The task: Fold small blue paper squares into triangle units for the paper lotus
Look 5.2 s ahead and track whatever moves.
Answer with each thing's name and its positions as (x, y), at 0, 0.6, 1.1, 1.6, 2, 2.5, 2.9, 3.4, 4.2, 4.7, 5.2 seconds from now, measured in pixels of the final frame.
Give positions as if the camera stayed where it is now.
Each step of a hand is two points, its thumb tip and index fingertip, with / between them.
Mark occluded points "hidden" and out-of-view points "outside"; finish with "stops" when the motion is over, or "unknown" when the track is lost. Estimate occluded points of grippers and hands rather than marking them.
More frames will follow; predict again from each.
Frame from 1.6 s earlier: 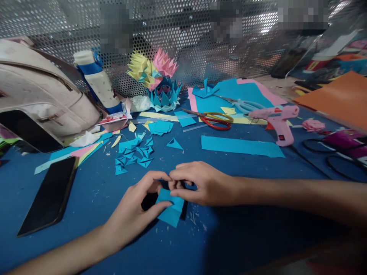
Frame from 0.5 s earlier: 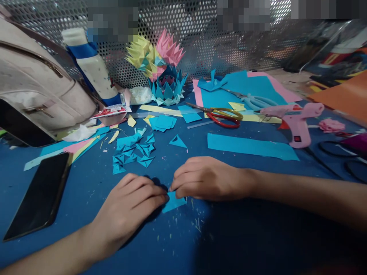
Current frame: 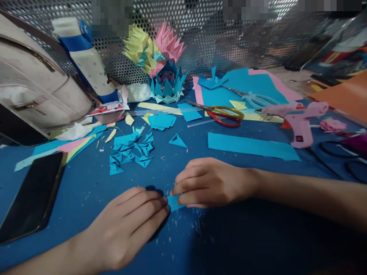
small blue origami paper: (175, 202) (175, 203) (174, 204) (171, 204) (165, 203) (171, 203) (173, 204) (173, 196) (179, 202) stops
left hand: (153, 223)/(170, 212) (156, 221)/(171, 210) (156, 212)/(170, 208) (159, 243)/(173, 219) (163, 243)/(171, 228) (159, 236)/(172, 220) (173, 212)/(170, 198) (164, 193)/(162, 196) (165, 217)/(175, 207) (160, 218)/(174, 202) (161, 215)/(174, 200)
right hand: (189, 203)/(180, 202) (189, 206)/(178, 203) (187, 205)/(176, 200) (186, 215)/(179, 205) (183, 211)/(165, 203) unknown

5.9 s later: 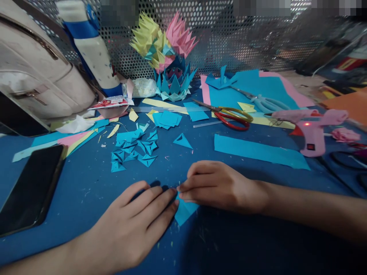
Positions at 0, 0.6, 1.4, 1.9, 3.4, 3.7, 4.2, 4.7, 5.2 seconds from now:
small blue origami paper: (184, 208) (184, 207) (180, 206) (184, 206) (190, 200) stops
left hand: (165, 220)/(178, 205) (165, 218)/(179, 204) (165, 212)/(180, 198) (166, 220)/(182, 202) (172, 227)/(190, 202) (171, 224)/(191, 201) (173, 225)/(188, 200) stops
right hand: (188, 198)/(186, 200) (185, 199)/(185, 196) (184, 198)/(175, 189) (192, 197)/(197, 198) (195, 189)/(193, 181) (192, 196)/(195, 179) (188, 184)/(193, 183) (195, 192)/(191, 190) (195, 194)/(192, 192)

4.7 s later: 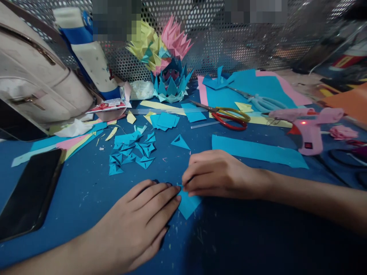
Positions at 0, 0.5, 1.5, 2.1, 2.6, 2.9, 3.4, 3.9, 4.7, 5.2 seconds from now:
small blue origami paper: (188, 202) (188, 203) (188, 203) (189, 203) (189, 201) (190, 201) (190, 204) (189, 205) (194, 198) (195, 200)
left hand: (169, 225)/(185, 200) (170, 228)/(186, 201) (174, 234)/(191, 203) (174, 232)/(189, 203) (168, 228)/(191, 204) (164, 225)/(185, 205) (164, 224)/(187, 210) (163, 224)/(188, 213) (168, 230)/(189, 209) (168, 228)/(187, 207)
right hand: (192, 194)/(188, 192) (192, 195)/(189, 194) (197, 200)/(199, 198) (191, 195)/(179, 186) (200, 201)/(209, 203) (186, 192)/(190, 184) (188, 195)/(189, 187) (190, 201)/(194, 192) (193, 185)/(194, 181) (193, 200)/(191, 195)

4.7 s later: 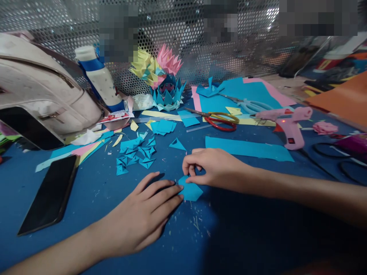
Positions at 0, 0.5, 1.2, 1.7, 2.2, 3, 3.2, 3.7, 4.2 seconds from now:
right hand: (189, 180)/(189, 176) (188, 190)/(187, 187) (189, 186)/(187, 186) (188, 183)/(196, 185) (187, 186)/(196, 186) (191, 184)/(192, 190) (191, 185)/(193, 191) (193, 186)/(192, 189) (198, 190)/(200, 192)

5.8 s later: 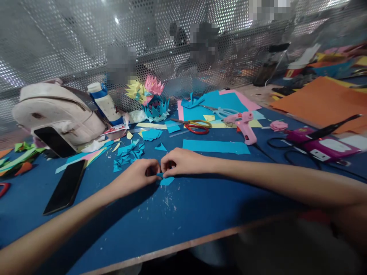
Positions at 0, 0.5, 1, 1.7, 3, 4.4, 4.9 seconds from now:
small blue origami paper: (166, 180) (158, 170) (158, 170) (158, 170) (159, 170) (161, 171) (162, 171)
left hand: (162, 176)/(158, 175) (158, 169)/(156, 166) (159, 168)/(157, 166) (156, 168)/(155, 168) (148, 168)/(155, 169) (150, 179)/(162, 176) (151, 180)/(162, 178)
right hand: (165, 176)/(166, 174) (158, 170)/(165, 172) (166, 168)/(166, 168) (162, 169)/(165, 168) (162, 167)/(163, 170) (163, 172)/(167, 171) (166, 172)/(169, 171)

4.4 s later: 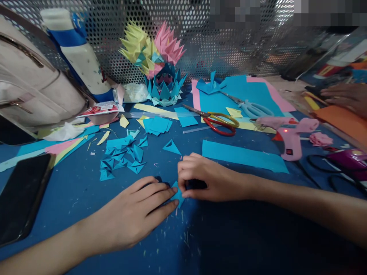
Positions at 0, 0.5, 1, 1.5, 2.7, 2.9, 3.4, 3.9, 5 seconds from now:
small blue origami paper: (177, 194) (178, 193) (177, 193) (178, 194) (182, 188) (181, 189) (179, 195) (179, 196) (183, 198)
left hand: (164, 213)/(179, 203) (164, 214)/(179, 206) (165, 216)/(183, 204) (165, 215)/(182, 207) (176, 223)/(193, 197) (179, 219)/(193, 194) (163, 235)/(184, 214) (165, 221)/(176, 204) (159, 208)/(186, 197)
right hand: (181, 197)/(185, 193) (183, 193)/(187, 193) (183, 193)/(187, 193) (181, 195)/(182, 190) (182, 176)/(182, 181) (180, 178)/(180, 183) (180, 181)/(177, 185) (182, 195)/(179, 189) (191, 186)/(186, 193)

